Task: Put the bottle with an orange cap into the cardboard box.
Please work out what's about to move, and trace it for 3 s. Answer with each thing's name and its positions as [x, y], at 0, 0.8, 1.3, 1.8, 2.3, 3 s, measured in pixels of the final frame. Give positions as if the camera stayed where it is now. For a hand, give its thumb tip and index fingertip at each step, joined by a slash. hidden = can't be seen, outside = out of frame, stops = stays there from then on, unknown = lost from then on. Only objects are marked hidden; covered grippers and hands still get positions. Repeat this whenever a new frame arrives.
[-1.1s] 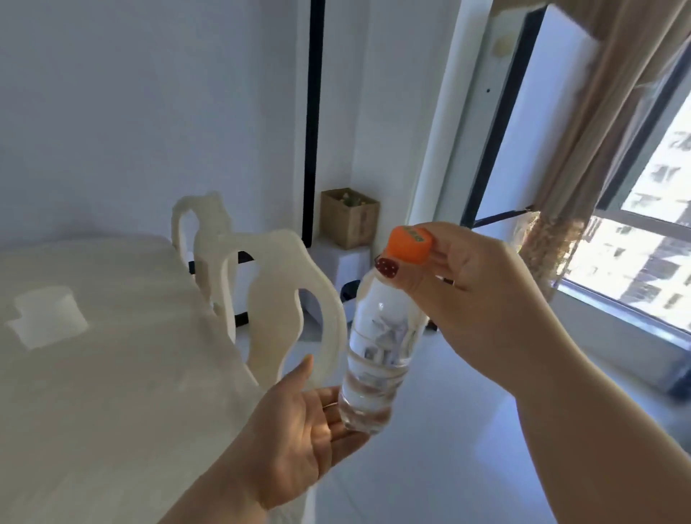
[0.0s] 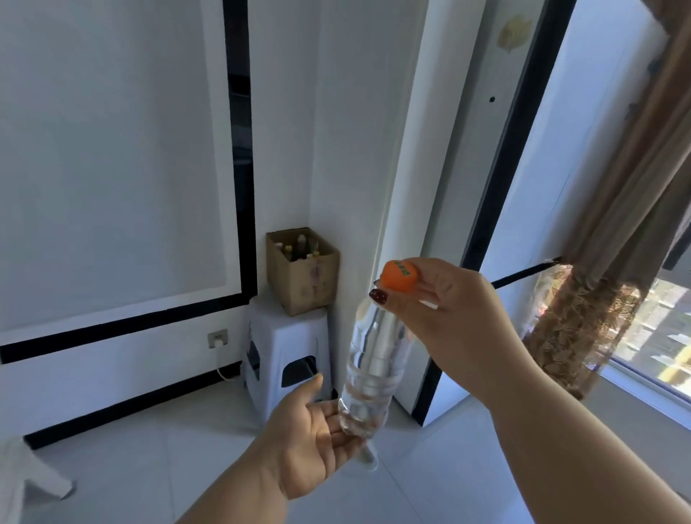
clear plastic bottle with orange cap: [379, 351] [331, 206] [308, 193] [299, 234] [302, 255] [303, 253]
left hand: [323, 378]/[363, 412] [308, 221]/[325, 240] [277, 204]/[287, 219] [277, 214]/[288, 225] [276, 225]/[287, 235] [278, 227]/[288, 236]
right hand: [374, 293]/[376, 285] [329, 177]/[330, 176] [307, 182]/[308, 183] [296, 229]/[296, 229] [303, 252]/[303, 254] [303, 250]/[298, 251]

